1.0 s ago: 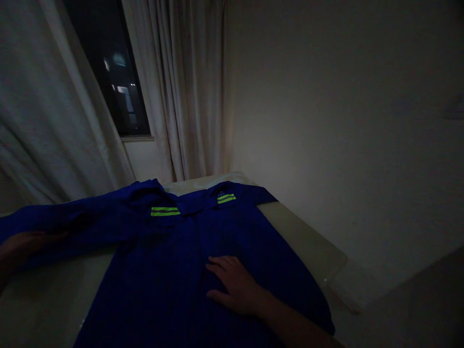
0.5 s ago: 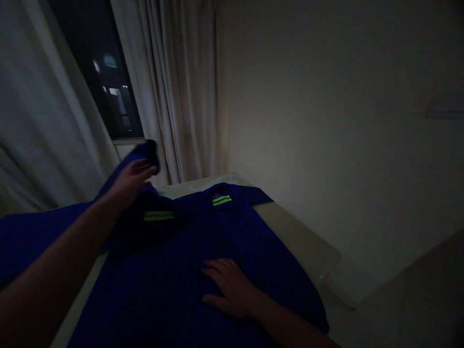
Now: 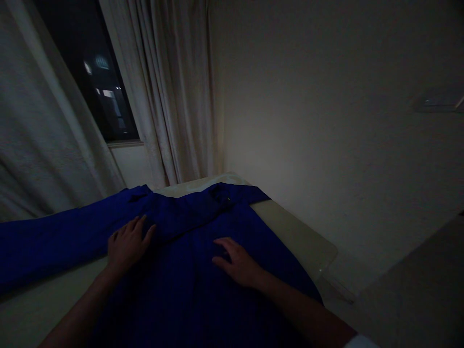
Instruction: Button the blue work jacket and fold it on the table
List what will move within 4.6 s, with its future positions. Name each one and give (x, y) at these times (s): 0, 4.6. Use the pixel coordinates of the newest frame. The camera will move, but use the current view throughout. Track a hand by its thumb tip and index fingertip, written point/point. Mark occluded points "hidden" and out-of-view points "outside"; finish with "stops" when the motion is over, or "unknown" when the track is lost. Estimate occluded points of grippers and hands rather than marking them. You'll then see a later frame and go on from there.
blue work jacket with neon stripes: (199, 263) (182, 227)
right hand: (214, 254)/(212, 237) (247, 226)/(237, 212)

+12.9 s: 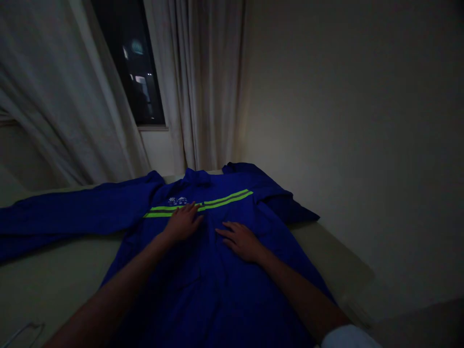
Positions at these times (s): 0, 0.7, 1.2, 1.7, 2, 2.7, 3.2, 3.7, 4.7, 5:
left hand: (197, 215)/(196, 205) (200, 225)/(212, 216) (207, 225)/(211, 221) (207, 221)/(211, 215) (204, 216)/(209, 211) (207, 216)/(210, 216) (205, 220)/(214, 214) (206, 225)/(217, 215) (218, 226)/(216, 231) (218, 224)/(219, 228)
right hand: (222, 241)/(216, 230) (213, 240)/(217, 242) (226, 238)/(219, 231) (217, 232)/(218, 228) (210, 223)/(211, 220) (213, 218)/(212, 220) (215, 217)/(216, 220) (217, 218)/(216, 222) (215, 248)/(215, 249) (217, 242)/(217, 246)

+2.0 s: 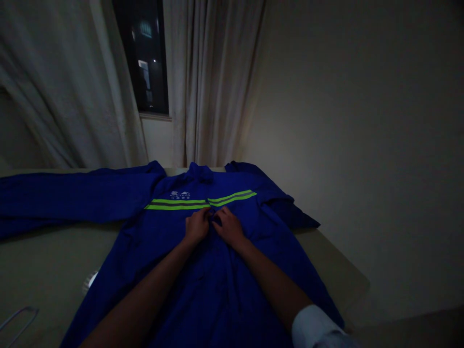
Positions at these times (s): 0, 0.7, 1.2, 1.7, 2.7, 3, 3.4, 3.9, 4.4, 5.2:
blue work jacket with neon stripes: (207, 251) (208, 250) (208, 251) (208, 253) (209, 254) (209, 256) (207, 259) (206, 263) (205, 266) (203, 269)
left hand: (207, 213)/(212, 208) (210, 213)/(213, 213) (208, 217)/(217, 212) (209, 222)/(220, 213) (222, 225)/(218, 230) (222, 222)/(222, 227) (225, 216)/(224, 222) (234, 259)/(219, 262) (240, 260)/(227, 266) (247, 247)/(239, 254)
right hand: (213, 221)/(214, 218) (216, 216)/(215, 218) (218, 215)/(218, 218) (220, 216)/(219, 220) (218, 247)/(218, 248) (220, 241)/(220, 245) (222, 236)/(226, 238) (227, 298)/(226, 292) (233, 281)/(234, 287) (234, 276)/(240, 278)

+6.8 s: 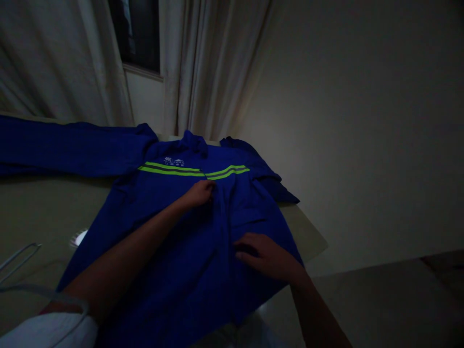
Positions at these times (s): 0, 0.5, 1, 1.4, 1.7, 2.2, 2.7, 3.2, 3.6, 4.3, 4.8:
left hand: (211, 190)/(219, 190) (204, 189)/(209, 187) (205, 189)/(207, 190) (205, 188)/(206, 189) (205, 189)/(207, 189) (204, 190)/(207, 190) (205, 187)/(209, 186) (205, 188)/(208, 185) (205, 188)/(207, 189) stops
right hand: (240, 253)/(235, 245) (215, 191)/(213, 185) (219, 189)/(214, 181) (212, 193)/(211, 190) stops

